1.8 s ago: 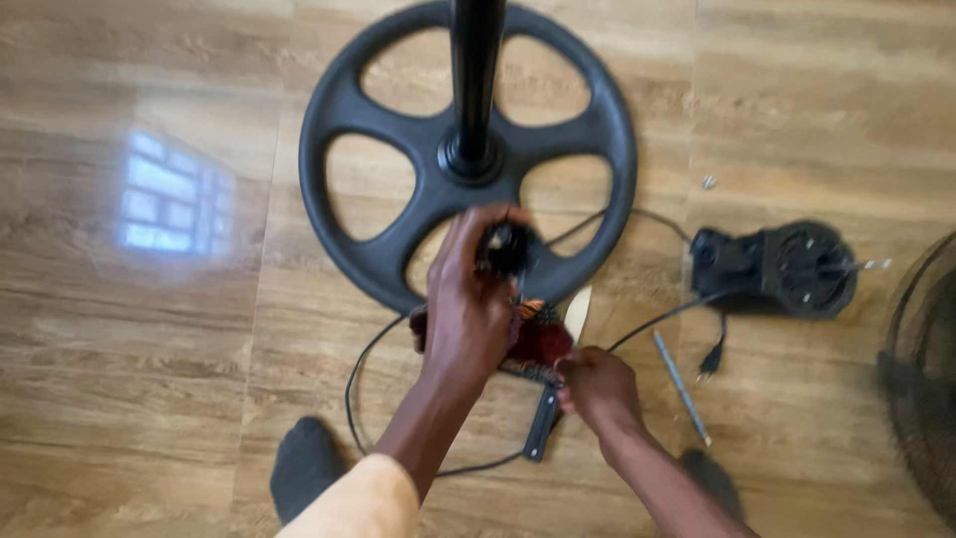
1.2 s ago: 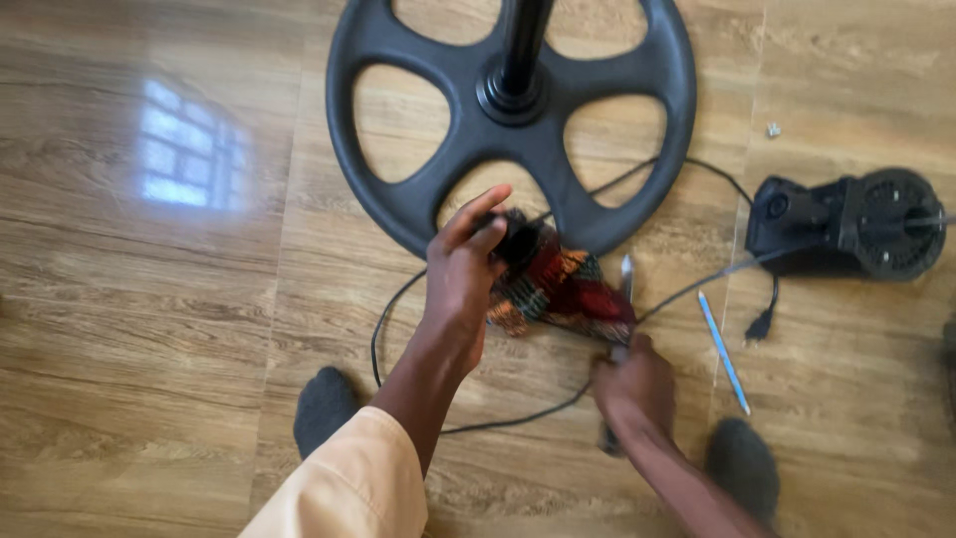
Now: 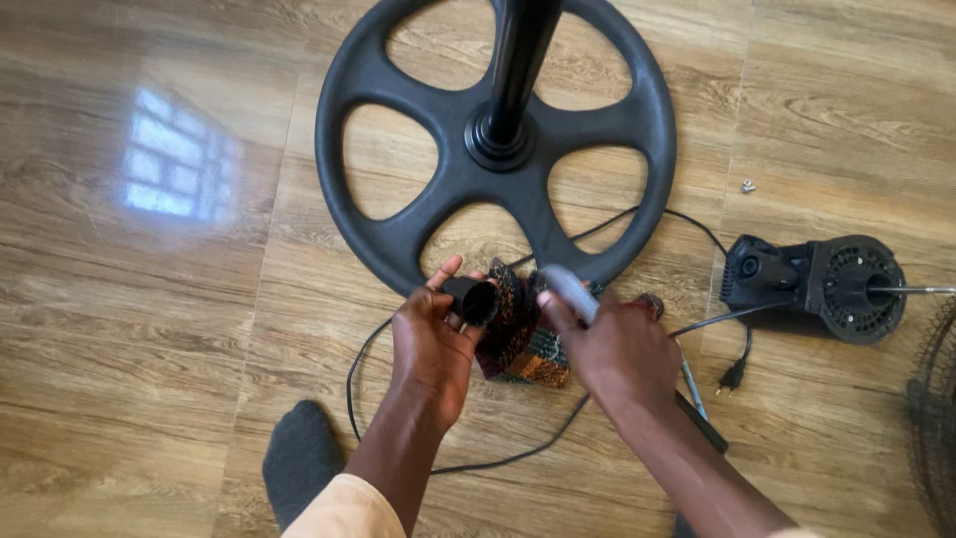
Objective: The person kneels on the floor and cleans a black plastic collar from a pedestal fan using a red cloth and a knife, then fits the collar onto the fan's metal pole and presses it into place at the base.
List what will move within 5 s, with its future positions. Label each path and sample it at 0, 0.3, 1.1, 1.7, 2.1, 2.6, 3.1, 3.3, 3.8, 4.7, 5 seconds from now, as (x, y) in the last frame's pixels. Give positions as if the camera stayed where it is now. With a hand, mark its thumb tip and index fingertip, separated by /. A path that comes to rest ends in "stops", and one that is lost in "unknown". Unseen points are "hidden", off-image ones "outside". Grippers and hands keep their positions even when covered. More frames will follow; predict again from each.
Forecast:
black plastic collar: (472, 300) (469, 289) (493, 296) (511, 301) (515, 296) (525, 231) (500, 227) (500, 227) (527, 242) (511, 273) (525, 272)
red patterned cloth: (530, 332) (530, 332) (543, 325) (553, 334) (557, 316) (588, 277) (588, 273) (591, 279) (593, 279) (594, 294) (572, 308)
knife with black handle: (635, 359) (632, 357) (698, 368) (687, 317) hidden (849, 320) (923, 341) (919, 333) outside hidden hidden
left hand: (443, 297)/(458, 260) (438, 288)/(453, 247) (507, 305)/(511, 313) (552, 301)/(547, 297) (532, 264)/(537, 251) (499, 209)/(508, 177) (468, 195)/(498, 167) (469, 200)/(496, 173) (491, 212)/(511, 184) (482, 254)/(492, 227) (508, 258)/(517, 243)
right hand: (555, 308)/(603, 331) (573, 331)/(610, 345) (604, 323)/(632, 315) (559, 290)/(588, 333) (563, 314)/(594, 341) (603, 277)/(607, 240) (629, 273)/(632, 234) (649, 252)/(665, 235) (595, 284)/(624, 262) (593, 315)/(617, 312) (587, 318)/(608, 358)

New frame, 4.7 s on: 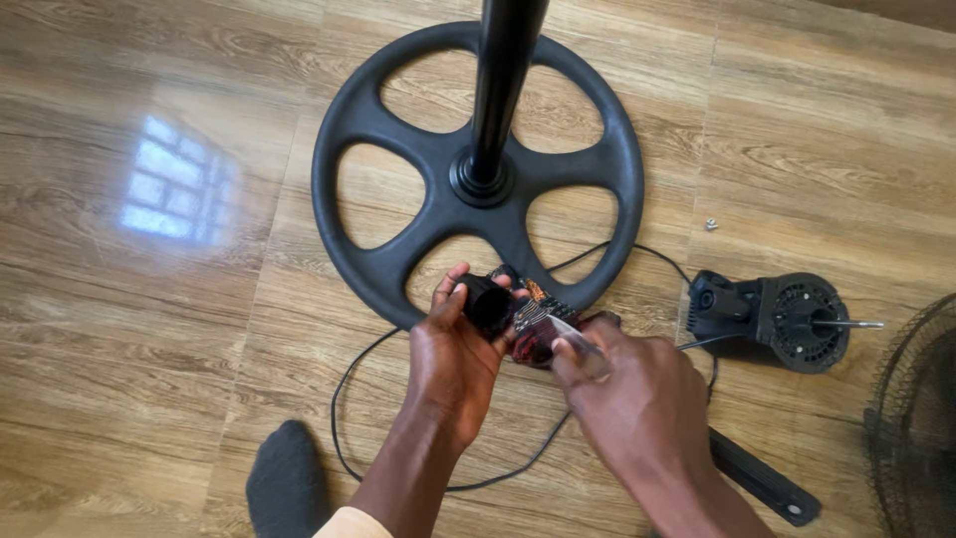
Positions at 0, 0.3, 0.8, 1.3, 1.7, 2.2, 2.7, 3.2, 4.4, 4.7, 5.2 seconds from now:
black plastic collar: (484, 303) (497, 303) (484, 288) (492, 270) (510, 287) (525, 305) (541, 272) (509, 306) (472, 297) (505, 251) (531, 270)
red patterned cloth: (544, 326) (528, 337) (518, 321) (521, 330) (525, 343) (530, 356) (539, 344) (534, 341) (527, 324) (543, 331) (556, 328)
knife with black handle: (680, 415) (655, 425) (673, 415) (632, 369) (638, 387) (638, 405) (614, 321) (576, 363) (620, 348) (642, 410) (638, 383)
left hand: (457, 286)/(468, 262) (481, 290)/(491, 276) (457, 268)/(468, 254) (468, 255)/(480, 233) (497, 280)/(496, 243) (505, 261)/(516, 258) (526, 239)/(539, 254) (494, 277)/(518, 268) (453, 283)/(484, 279) (479, 241)/(510, 235) (501, 259)/(518, 248)
right hand: (554, 344)/(577, 341) (551, 346)/(572, 384) (509, 360)/(568, 344) (546, 329)/(571, 387) (534, 315)/(551, 315) (542, 322)/(556, 342) (565, 295)/(578, 312) (523, 310)/(552, 352) (532, 303)/(575, 344) (562, 323)/(568, 354) (559, 329)/(568, 363)

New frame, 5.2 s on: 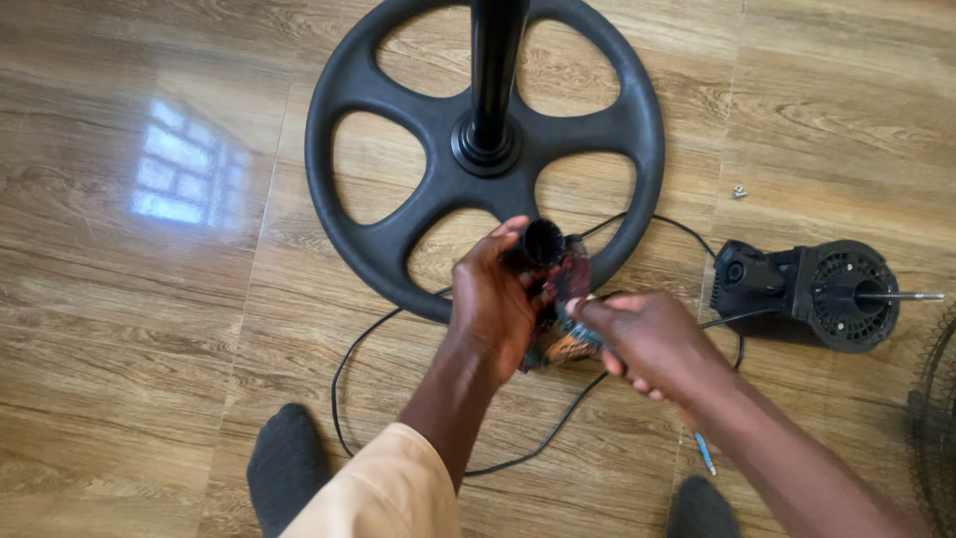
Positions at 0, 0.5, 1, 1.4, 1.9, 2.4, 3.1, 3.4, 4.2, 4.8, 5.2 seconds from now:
black plastic collar: (539, 244) (512, 244) (527, 262) (511, 282) (528, 277) (532, 277) (537, 276) (545, 270) (558, 296) (561, 304) (532, 355)
red patterned cloth: (566, 306) (544, 310) (548, 327) (554, 297) (556, 290) (543, 300) (582, 308) (543, 312) (551, 330) (532, 353) (526, 367)
knife with black handle: (657, 366) (685, 392) (683, 381) (734, 387) (649, 351) (660, 376) (644, 381) (634, 356) (653, 368) (640, 371) (609, 433)
left hand: (506, 232)/(525, 220) (480, 240)/(500, 220) (488, 246)/(511, 233) (482, 263)/(492, 250) (545, 280)/(533, 258) (507, 276)/(518, 245) (512, 275)/(543, 233) (507, 253)/(554, 253) (533, 264)/(553, 275) (533, 272)/(545, 277) (487, 231)/(500, 232)
right hand: (570, 308)/(580, 344) (566, 319)/(590, 341) (538, 331)/(591, 353) (566, 307)/(614, 338) (557, 297)/(594, 342) (568, 297)/(586, 298) (564, 368)/(549, 309) (557, 354)/(565, 318) (550, 377)/(586, 358) (558, 322)/(601, 334) (554, 341)/(545, 385)

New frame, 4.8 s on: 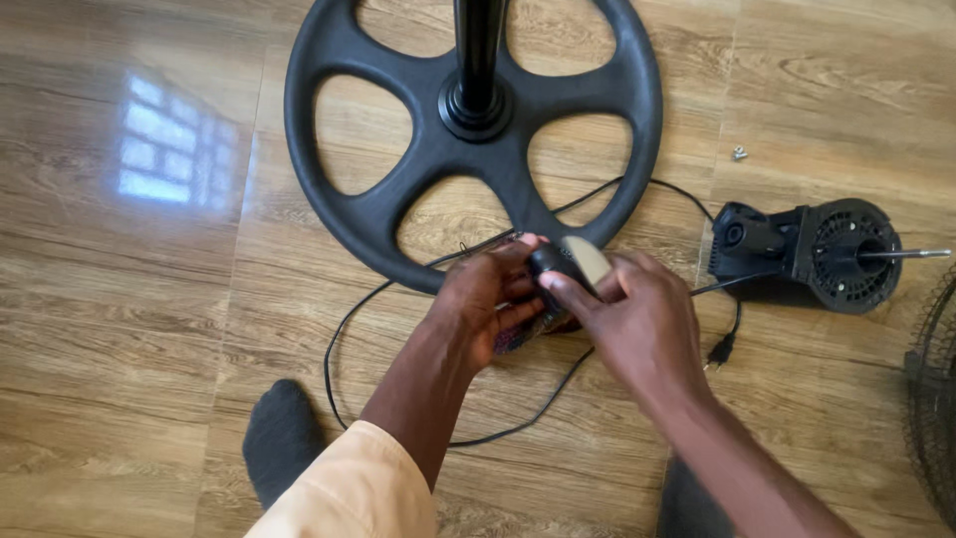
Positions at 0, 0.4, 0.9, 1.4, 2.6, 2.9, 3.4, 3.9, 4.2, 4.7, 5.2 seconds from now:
black plastic collar: (554, 271) (524, 322) (557, 310) (492, 262) (525, 241) (529, 236) (537, 273) (545, 211) (544, 228) (547, 243) (557, 240)
red patterned cloth: (526, 321) (520, 336) (546, 314) (501, 283) (477, 210) (532, 272) (531, 298) (516, 174) (545, 294) (537, 252) (549, 274)
knife with black handle: (635, 336) (603, 398) (634, 370) (640, 380) (650, 309) (630, 326) (632, 387) (680, 303) (683, 368) (638, 354) (632, 376)
left hand: (525, 238)/(538, 243) (478, 197)/(491, 198) (548, 271)/(569, 284) (464, 239)/(500, 238) (508, 205)/(536, 230) (516, 190)/(548, 216) (517, 225)/(555, 251) (535, 160)/(555, 202) (518, 183)/(554, 207) (513, 206)/(563, 228) (549, 210)/(585, 236)
right hand: (551, 289)/(596, 300) (547, 307)/(537, 352) (560, 262)/(587, 315) (570, 334)/(598, 364) (545, 281)/(567, 263) (541, 245)/(532, 260) (550, 293)/(550, 302) (568, 235)/(578, 244) (564, 252)/(579, 266) (567, 259)/(575, 276) (570, 259)/(568, 285)

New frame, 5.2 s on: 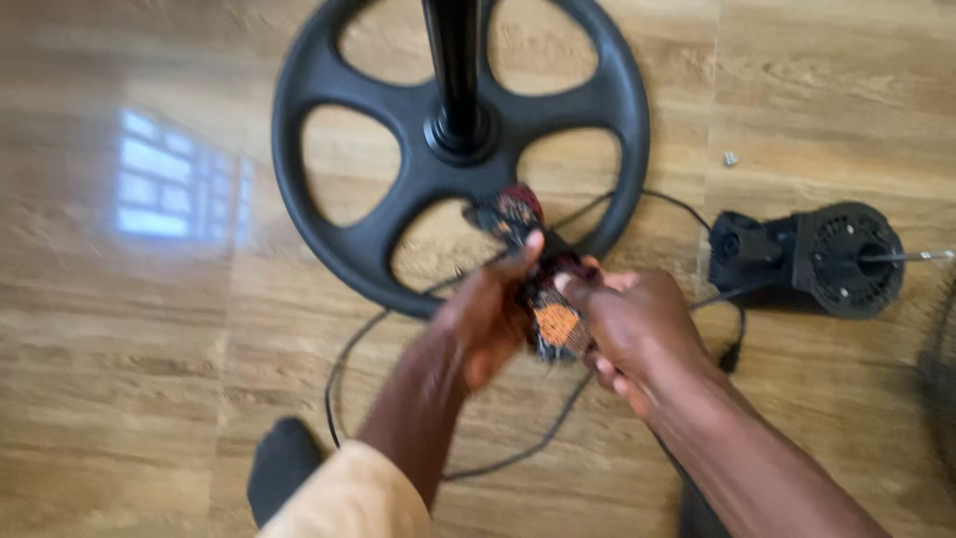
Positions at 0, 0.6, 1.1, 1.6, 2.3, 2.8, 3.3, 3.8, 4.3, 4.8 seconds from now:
black plastic collar: (550, 262) (552, 274) (542, 281) (547, 268) (552, 280) (548, 285) (565, 228) (542, 272) (543, 287) (551, 295)
red patterned cloth: (544, 296) (547, 309) (545, 320) (530, 286) (541, 308) (547, 308) (560, 282) (547, 312) (544, 324) (545, 337)
knife with black handle: (635, 396) (628, 417) (637, 431) (661, 400) (640, 418) (699, 400) (645, 380) (638, 427) (629, 441) (622, 453)
left hand: (539, 232)/(577, 256) (530, 266)/(579, 279) (523, 254)/(566, 265) (519, 247)/(568, 274) (525, 259)/(572, 269) (523, 246)/(559, 278) (545, 212)/(606, 238) (524, 258)/(591, 272) (516, 273)/(568, 276) (527, 265)/(579, 277)
right hand: (564, 279)/(564, 306) (567, 299)/(574, 312) (558, 311)/(565, 340) (560, 296)/(578, 307) (556, 291)/(563, 305) (560, 303)/(578, 307) (574, 258)/(585, 267) (552, 305)/(571, 324) (552, 319)/(556, 343) (558, 321)/(555, 351)

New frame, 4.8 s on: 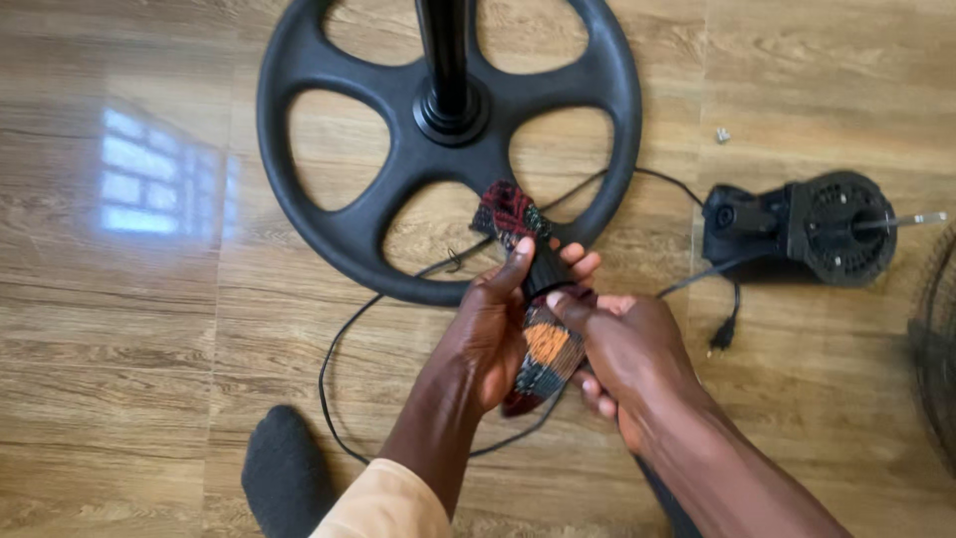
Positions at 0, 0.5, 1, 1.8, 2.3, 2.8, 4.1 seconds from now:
black plastic collar: (545, 272) (487, 259) (473, 269) (508, 263) (516, 249) (527, 280) (517, 301)
red patterned cloth: (541, 314) (549, 355) (751, 299) (563, 306) (533, 316) (559, 356) (547, 307)
knife with black handle: (620, 426) (686, 405) (691, 389) (700, 361) (602, 391) (652, 397) (687, 331)
left hand: (521, 241)/(573, 253) (454, 234)/(502, 243) (449, 251)/(486, 254) (473, 235)/(507, 224) (492, 232)/(520, 205) (529, 281)/(521, 221) (518, 325)/(540, 294)
right hand: (554, 297)/(551, 328) (607, 383)/(613, 393) (764, 339)/(764, 352) (582, 311)/(598, 327) (545, 285)/(541, 305) (572, 316)/(568, 337) (559, 320)/(568, 318)

